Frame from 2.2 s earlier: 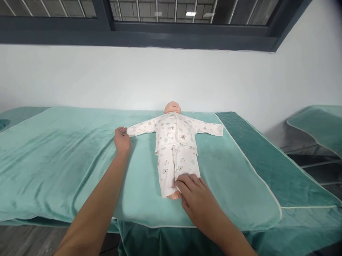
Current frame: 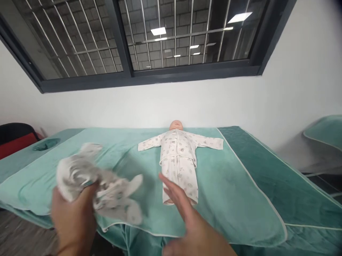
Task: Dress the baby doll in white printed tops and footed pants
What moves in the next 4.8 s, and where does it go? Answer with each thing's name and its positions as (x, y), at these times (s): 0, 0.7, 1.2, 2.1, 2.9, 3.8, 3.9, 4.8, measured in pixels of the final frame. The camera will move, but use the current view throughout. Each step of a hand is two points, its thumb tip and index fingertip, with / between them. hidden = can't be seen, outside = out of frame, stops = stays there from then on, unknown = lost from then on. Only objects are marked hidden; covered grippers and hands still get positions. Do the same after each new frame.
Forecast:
white printed baby top: (177, 146) (177, 146) (177, 146) (177, 146) (178, 153) stops
bundle of white teal-printed baby clothes: hidden (186, 162) (226, 167) (226, 160) stops
right hand: (160, 248)/(167, 180) (184, 159)/(191, 144) (235, 179)/(237, 165) (179, 132)/(177, 128) (180, 129)/(178, 130) (180, 127)/(180, 129) (180, 127)/(180, 129) (181, 130)/(182, 130)

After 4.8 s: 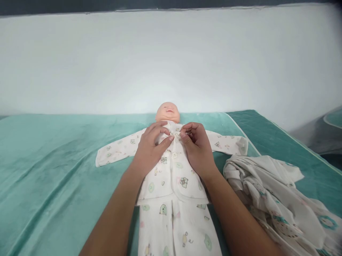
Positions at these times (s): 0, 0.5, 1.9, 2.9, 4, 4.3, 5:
baby doll: (172, 162) (172, 162) (172, 162) (172, 162) (172, 162) (168, 159) (182, 163)
white printed baby top: (172, 164) (174, 165) (167, 169) (137, 174) (137, 162) (137, 165) (141, 171)
left hand: (171, 136)/(171, 139) (176, 158)/(175, 158) (170, 148)/(163, 152) (136, 134)/(135, 129) (130, 137)/(134, 133) (132, 136)/(133, 134) (121, 142)/(126, 135)
right hand: (182, 133)/(184, 130) (187, 131)/(188, 127) (184, 134)/(181, 136) (196, 134)/(191, 128) (154, 130)/(147, 123) (138, 140)/(138, 141) (147, 134)/(148, 133)

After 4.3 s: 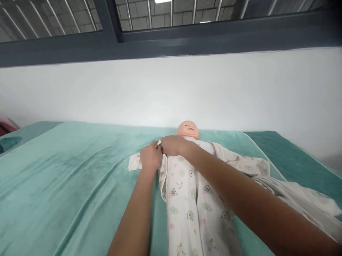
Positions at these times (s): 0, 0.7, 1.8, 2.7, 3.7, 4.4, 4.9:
baby doll: (191, 171) (204, 176) (198, 176) (194, 171) (187, 170) (185, 169) (183, 170)
white printed baby top: (163, 172) (166, 182) (164, 182) (241, 197) (252, 184) (248, 181) (245, 179)
left hand: (159, 146)/(159, 144) (152, 150)/(154, 145) (150, 150)/(151, 150) (153, 155)/(157, 144) (213, 151)/(214, 149) (213, 147)/(216, 147) (207, 144)/(212, 145)
right hand: (167, 150)/(165, 151) (175, 146)/(175, 145) (167, 152)/(167, 148) (222, 158)/(214, 146) (239, 157)/(232, 148) (243, 159)/(241, 148) (247, 155)/(244, 147)

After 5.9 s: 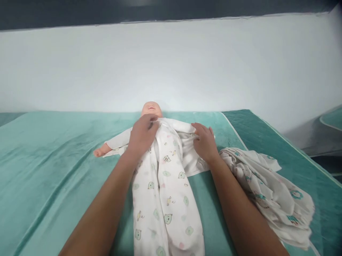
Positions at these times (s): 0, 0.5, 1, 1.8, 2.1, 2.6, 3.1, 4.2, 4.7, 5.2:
white printed baby top: (192, 155) (197, 149) stops
white printed baby pants: (163, 192) (163, 192) (162, 190) (162, 191) (161, 191) (160, 194) (160, 194) (163, 207) (165, 209) (165, 187)
left hand: (158, 123)/(160, 119) (138, 129)/(140, 130) (138, 133)/(138, 134) (149, 133)/(142, 133) (152, 135)/(145, 135) (151, 136)/(141, 133) (151, 139)/(144, 136) (144, 149)/(140, 151) (140, 171)/(138, 174) (149, 147)/(146, 149)
right hand: (198, 142)/(190, 126) (181, 138)/(178, 126) (170, 136)/(167, 128) (165, 141)/(170, 127) (163, 143)/(170, 131) (163, 141)/(172, 135) (163, 143)/(167, 138) (172, 163)/(176, 155) (172, 157)/(180, 156) (175, 142)/(181, 148)

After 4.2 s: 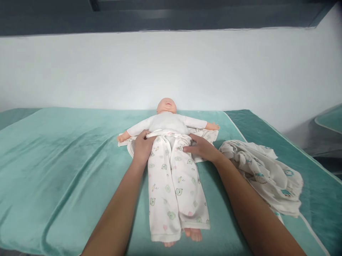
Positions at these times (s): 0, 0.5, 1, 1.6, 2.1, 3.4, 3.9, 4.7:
white printed baby pants: (175, 185) (177, 187) (176, 169) (176, 168) (175, 168) (175, 174) (181, 173) (178, 179)
left hand: (157, 137)/(153, 139) (155, 154)/(154, 157) (162, 136)/(158, 138) (158, 134)/(156, 132) (156, 138)/(155, 138) (163, 157)/(161, 157) (184, 197)/(170, 172) (176, 195)/(168, 169)
right hand: (182, 149)/(185, 144) (182, 145)/(188, 145) (184, 132)/(189, 137) (182, 142)/(190, 145) (180, 150)/(183, 147) (182, 168)/(186, 160) (185, 164)/(188, 158) (181, 200)/(190, 192)

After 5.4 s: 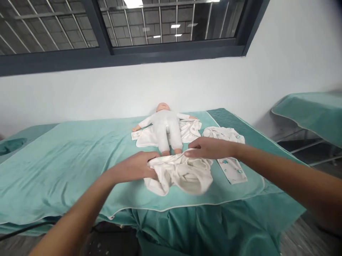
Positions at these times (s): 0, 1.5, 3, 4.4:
baby doll: (166, 123) (166, 123) (165, 121) (120, 124)
white printed baby top: (188, 130) (188, 130) (188, 130) (172, 135)
white printed baby pants: (178, 173) (144, 138) (146, 158) (146, 158)
left hand: (161, 174)/(163, 169) (146, 58)/(154, 57) (162, 118)/(165, 123) (140, 148)/(136, 146)
right hand: (183, 155)/(199, 159) (136, 104)/(167, 95) (163, 109)/(170, 107) (161, 122)/(168, 122)

